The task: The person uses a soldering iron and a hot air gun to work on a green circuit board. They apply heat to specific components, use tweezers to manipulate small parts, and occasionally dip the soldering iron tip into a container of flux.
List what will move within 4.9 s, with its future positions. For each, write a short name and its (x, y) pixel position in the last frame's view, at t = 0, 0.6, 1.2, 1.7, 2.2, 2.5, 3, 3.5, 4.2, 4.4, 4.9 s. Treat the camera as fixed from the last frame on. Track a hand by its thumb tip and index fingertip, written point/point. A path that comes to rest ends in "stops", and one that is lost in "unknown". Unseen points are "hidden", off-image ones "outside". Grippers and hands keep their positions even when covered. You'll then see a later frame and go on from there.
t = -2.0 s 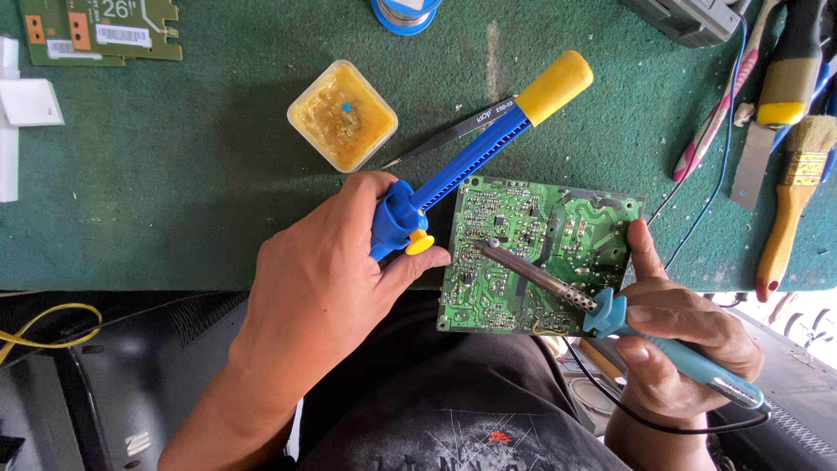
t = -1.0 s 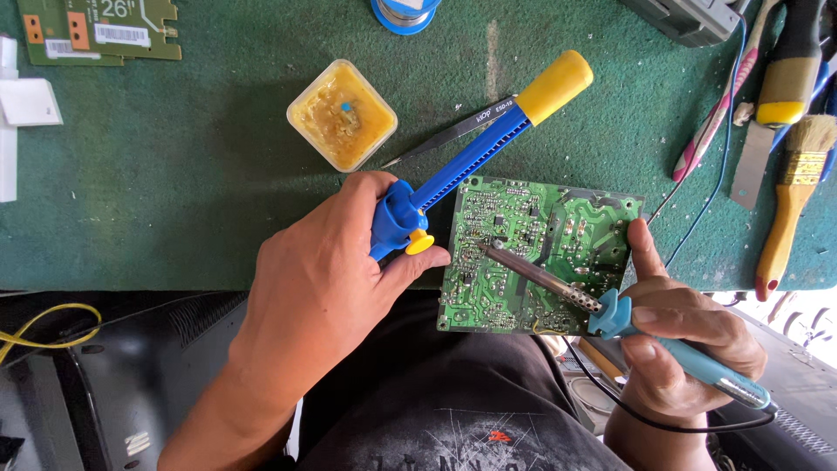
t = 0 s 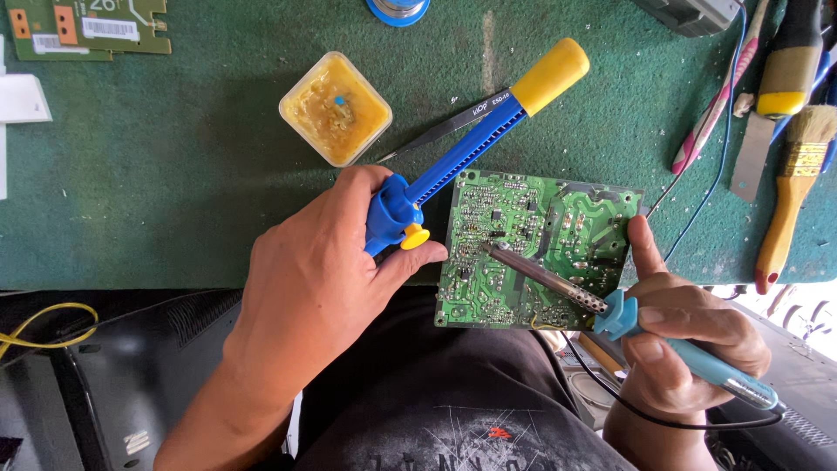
blue and yellow desoldering pump: (398, 207) (398, 206) (398, 207) (397, 204) (193, 138) (161, 127) (217, 128) stops
light blue soldering iron: (616, 314) (616, 314) (618, 314) (719, 305) (809, 324) (717, 298) (741, 320) (757, 360) (699, 365) (680, 373) (652, 383)
green circuit board: (536, 251) (536, 251) (536, 251) (536, 251) (536, 251) (531, 237) (588, 244) (562, 216) (569, 193) (576, 183) (573, 183)
left hand: (441, 255)/(386, 197) (441, 255)/(386, 195) (440, 254)/(388, 196) (439, 255)/(382, 194) (258, 207)/(161, 131) (166, 198)/(114, 122) (481, 322)/(483, 262) (512, 308)/(496, 213) (543, 293)/(512, 184) (540, 280)/(511, 181) (544, 279)/(510, 179)
right hand: (644, 337)/(655, 329) (644, 338)/(656, 327) (645, 337)/(656, 327) (791, 390)/(773, 351) (779, 381)/(781, 335) (616, 311)/(683, 316) (754, 409)/(743, 352) (795, 434)/(799, 387) (714, 396)/(744, 392) (697, 399)/(718, 400) (659, 412)/(677, 404)

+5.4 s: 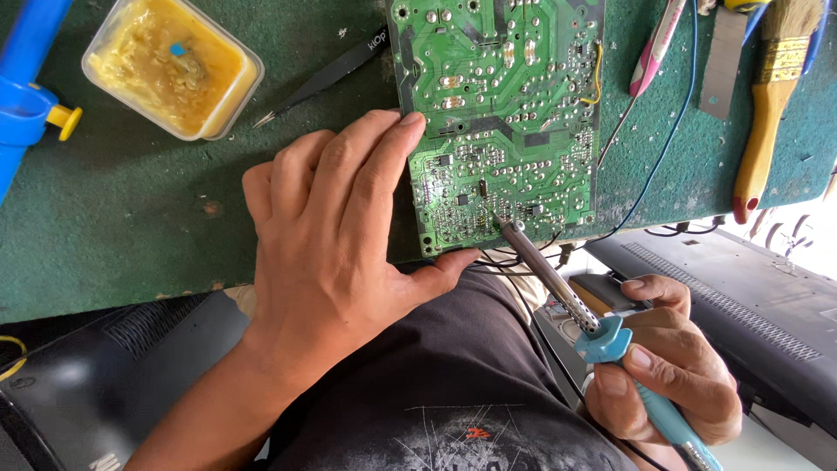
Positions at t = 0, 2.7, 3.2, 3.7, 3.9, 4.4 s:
light blue soldering iron: (604, 340) (764, 331) (726, 289) outside (827, 404) (713, 355)
green circuit board: (500, 120) hidden hidden (505, 90) stops
right hand: (609, 371)/(635, 360) (773, 358)/(759, 331) (765, 291)/(728, 304) (813, 431)/outside outside/(791, 407) (672, 367)/(730, 399)

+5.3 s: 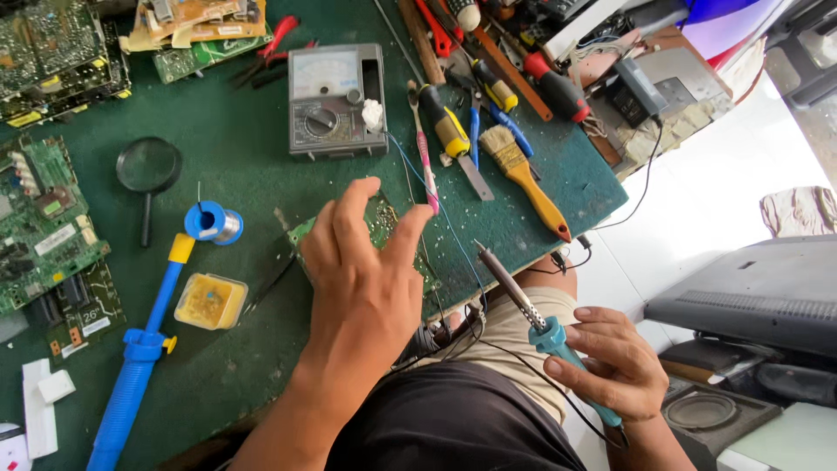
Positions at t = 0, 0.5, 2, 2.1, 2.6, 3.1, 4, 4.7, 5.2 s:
light blue soldering iron: (547, 335) (600, 307) (495, 214) (482, 217) (522, 215) (528, 218) (525, 217) (584, 293) (506, 360)
black tweezers: (273, 280) (273, 280) (276, 320) (282, 319) (306, 338) (311, 325) (314, 328) (315, 345) (331, 344)
left hand: (388, 264)/(423, 214) (197, 280)/(189, 266) (318, 308)/(303, 297) (315, 306)/(301, 296) (344, 315)/(323, 304) (348, 308)/(328, 295) (353, 309)/(332, 296) (354, 325)/(331, 312) (365, 326)/(348, 313)
right hand: (552, 364)/(552, 362) (612, 332)/(635, 315) (503, 225)/(520, 216) (490, 236)/(510, 225) (535, 237)/(526, 238) (543, 241)/(529, 245) (543, 239)/(526, 233) (602, 322)/(607, 307) (519, 377)/(526, 360)

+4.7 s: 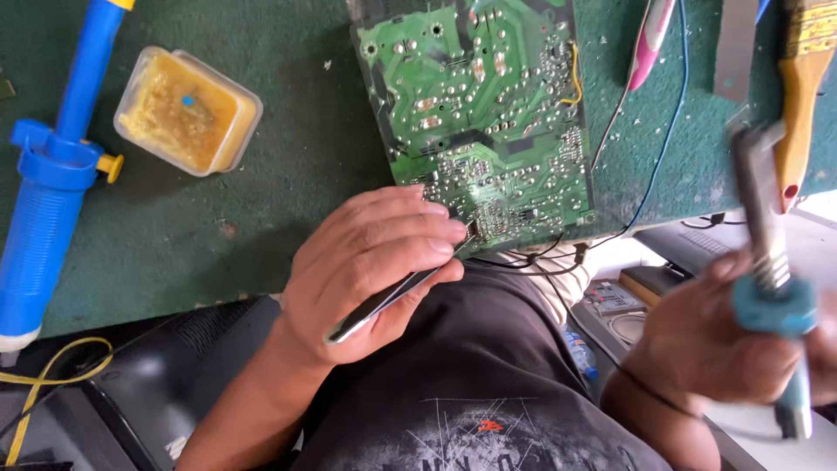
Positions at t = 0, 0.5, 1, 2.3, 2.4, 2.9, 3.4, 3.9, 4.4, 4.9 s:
light blue soldering iron: (776, 305) (651, 372) (620, 356) (604, 353) (604, 353) (601, 355) (600, 356) (611, 360) (768, 368) (716, 360)
black tweezers: (396, 288) (416, 285) stops
left hand: (461, 266)/(440, 246) (471, 267)/(458, 245) (477, 261)/(462, 245) (480, 262)/(465, 245) (479, 262)/(466, 247) (479, 260)/(467, 246) (478, 263)/(466, 246) (471, 265)/(459, 245) (473, 267)/(462, 246) (476, 259)/(462, 245)
right hand: (787, 357)/(806, 342) (662, 401)/(702, 400) (625, 390)/(660, 376) (611, 384)/(637, 368) (610, 385)/(636, 369) (604, 387)/(628, 369) (602, 389)/(630, 373) (613, 391)/(640, 374) (815, 423)/(799, 382) (758, 361)/(720, 372)

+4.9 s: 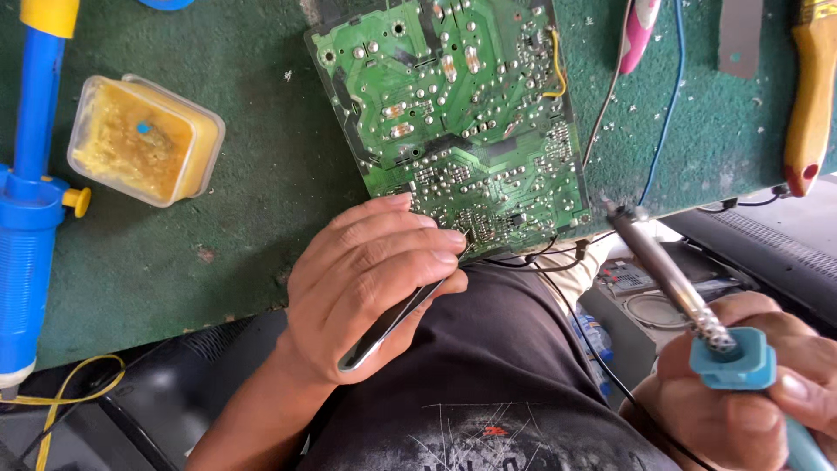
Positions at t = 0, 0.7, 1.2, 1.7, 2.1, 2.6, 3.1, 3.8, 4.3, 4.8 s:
light blue soldering iron: (734, 358) (677, 358) (671, 359) (660, 356) (659, 367) (661, 365) (654, 356) (653, 354) (678, 358) (677, 357)
right hand: (781, 361)/(738, 371) (699, 399)/(696, 373) (703, 402)/(711, 370) (689, 401)/(700, 367) (699, 382)/(651, 371) (698, 380)/(647, 373) (686, 402)/(684, 368) (683, 400)/(681, 365) (700, 391)/(673, 370) (701, 398)/(696, 366)

